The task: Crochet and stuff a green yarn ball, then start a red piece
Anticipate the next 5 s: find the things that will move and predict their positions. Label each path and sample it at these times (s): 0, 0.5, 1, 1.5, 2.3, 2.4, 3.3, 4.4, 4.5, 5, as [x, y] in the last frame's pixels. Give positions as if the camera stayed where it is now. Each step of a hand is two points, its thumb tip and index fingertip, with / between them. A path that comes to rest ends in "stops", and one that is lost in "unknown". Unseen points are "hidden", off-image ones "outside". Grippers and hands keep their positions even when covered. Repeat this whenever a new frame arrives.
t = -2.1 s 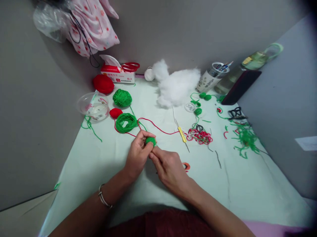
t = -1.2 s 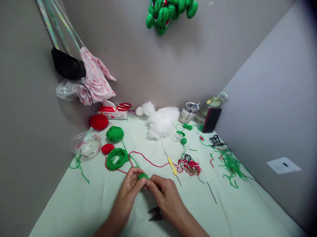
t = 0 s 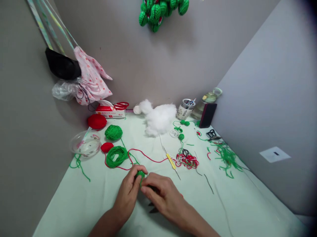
small green crochet ball: [141, 176] [135, 176] [133, 181] [105, 161] [133, 179] [135, 182] [143, 186] [143, 179] [145, 179] [152, 191]
yellow-handled crochet hook: [171, 161] [170, 160] [152, 173] [199, 163] [180, 168] [179, 170] [169, 175] [166, 185] [169, 182] [173, 196]
left hand: [144, 171]/[146, 175] [138, 172]/[138, 176] [135, 172]/[131, 176] [110, 160]/[109, 158] [136, 177]/[135, 171] [139, 181]/[139, 173] [148, 183]/[144, 181] [149, 178]/[146, 176] [150, 178]/[148, 176] [154, 182]/[153, 170]
right hand: [144, 184]/[141, 191] [175, 166]/[170, 164] [149, 181]/[144, 176] [185, 163]/[183, 168] [178, 155]/[166, 172] [177, 159]/[165, 176] [156, 179]/[152, 182] [150, 186]/[147, 184] [152, 184]/[148, 181] [154, 190]/[145, 185]

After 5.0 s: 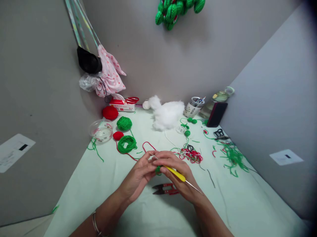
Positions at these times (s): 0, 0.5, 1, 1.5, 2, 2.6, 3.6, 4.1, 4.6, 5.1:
small green crochet ball: [158, 169] [168, 159] [171, 156] [169, 151] [164, 153] [165, 160] [163, 161] [161, 162] [164, 165] [161, 162]
yellow-handled crochet hook: [176, 174] [185, 163] [189, 162] [185, 158] [179, 160] [192, 160] [195, 152] [197, 161] [197, 160] [197, 163]
left hand: [160, 163]/[160, 155] [146, 157]/[145, 172] [143, 145]/[151, 138] [168, 156]/[164, 134] [164, 156]/[166, 138] [168, 164]/[157, 134] [163, 166]/[164, 140] [160, 163]/[167, 142] [162, 167]/[167, 142] [162, 166]/[158, 139]
right hand: [160, 169]/[153, 164] [170, 156]/[166, 153] [173, 151]/[168, 148] [172, 148]/[168, 144] [167, 149]/[164, 144] [174, 156]/[173, 152] [187, 153]/[178, 155] [179, 160]/[171, 161] [179, 162]/[171, 162] [178, 164]/[171, 160]

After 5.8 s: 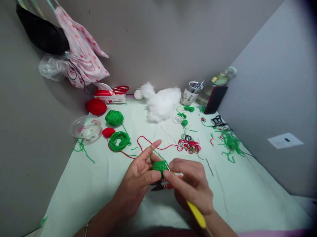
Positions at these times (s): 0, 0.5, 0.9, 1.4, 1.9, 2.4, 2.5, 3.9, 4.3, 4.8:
small green crochet ball: [160, 168] [151, 165] [158, 164] [151, 162] [156, 165] [154, 165] [152, 164] [156, 165] [156, 164] [152, 164]
yellow-handled crochet hook: [194, 211] [199, 163] [189, 169] [194, 153] [189, 155] [193, 155] [191, 163] [187, 157] [187, 155] [189, 160]
left hand: [162, 169]/[159, 141] [153, 169]/[154, 137] [160, 170]/[158, 141] [149, 162]/[156, 143] [159, 171]/[155, 141] [156, 170]/[156, 143] [156, 169]/[155, 142] [158, 168]/[156, 142] [158, 168]/[154, 143] [155, 167]/[155, 146]
right hand: [169, 173]/[161, 172] [180, 161]/[173, 160] [168, 161]/[160, 159] [181, 152]/[174, 153] [173, 156]/[166, 156] [176, 157]/[167, 160] [172, 161]/[164, 162] [170, 156]/[163, 156] [172, 156]/[165, 155] [169, 160]/[160, 161]

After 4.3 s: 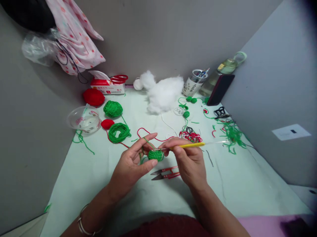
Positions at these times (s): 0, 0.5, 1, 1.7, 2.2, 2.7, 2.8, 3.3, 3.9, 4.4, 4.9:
yellow-handled crochet hook: [190, 145] [192, 151] [194, 163] [193, 151] [197, 143] [194, 145] [193, 145] [191, 142] [187, 140] [189, 143] [188, 143]
left hand: [158, 159]/[155, 134] [156, 158]/[156, 137] [156, 157]/[154, 133] [156, 160]/[157, 138] [153, 158]/[153, 147] [153, 160]/[154, 148] [154, 160]/[154, 148] [154, 161]/[158, 147] [155, 160]/[159, 141] [154, 159]/[155, 140] [154, 158]/[151, 135]
right hand: [174, 147]/[166, 146] [170, 151]/[161, 152] [169, 157]/[164, 152] [174, 148]/[168, 148] [184, 142]/[175, 144] [178, 146]/[170, 147] [177, 146]/[169, 148] [176, 145]/[169, 150] [175, 143]/[168, 150] [174, 142]/[168, 145] [174, 142]/[168, 145]

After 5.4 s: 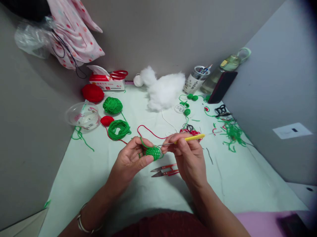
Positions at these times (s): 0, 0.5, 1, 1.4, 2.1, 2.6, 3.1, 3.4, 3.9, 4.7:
yellow-handled crochet hook: [192, 138] [191, 139] [188, 149] [189, 140] [190, 168] [188, 142] [193, 139] [185, 149] [185, 138] [180, 178]
left hand: [155, 155]/[150, 148] [154, 156]/[152, 148] [157, 157]/[150, 129] [157, 159]/[154, 131] [155, 150]/[157, 133] [157, 156]/[152, 131] [151, 147]/[156, 135] [159, 155]/[159, 134] [160, 160]/[159, 140] [156, 152]/[155, 139]
right hand: [179, 137]/[171, 142] [177, 140]/[169, 143] [170, 148]/[161, 149] [176, 142]/[168, 148] [167, 158]/[158, 154] [171, 145]/[163, 146] [180, 138]/[172, 141] [166, 147]/[159, 147] [173, 142]/[164, 146] [159, 160]/[149, 157]

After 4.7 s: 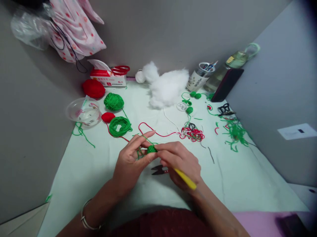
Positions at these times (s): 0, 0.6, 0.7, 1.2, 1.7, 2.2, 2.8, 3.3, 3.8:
small green crochet ball: [152, 150] [152, 151] [151, 152] [154, 152] [156, 155] [153, 154] [153, 151] [151, 154] [157, 156]
yellow-handled crochet hook: [183, 177] [193, 156] [195, 150] [176, 173] [190, 142] [188, 138] [175, 180] [198, 147] [181, 170]
left hand: [158, 150]/[157, 136] [156, 152]/[155, 129] [157, 155]/[153, 129] [160, 154]/[156, 131] [158, 158]/[160, 135] [162, 161]/[158, 135] [160, 153]/[157, 135] [156, 159]/[155, 132] [160, 154]/[160, 133]
right hand: [161, 158]/[151, 155] [171, 150]/[164, 149] [174, 147]/[167, 147] [162, 152]/[154, 147] [175, 143]/[167, 145] [175, 140]/[166, 144] [160, 158]/[149, 156] [179, 145]/[170, 145] [163, 154]/[154, 148]

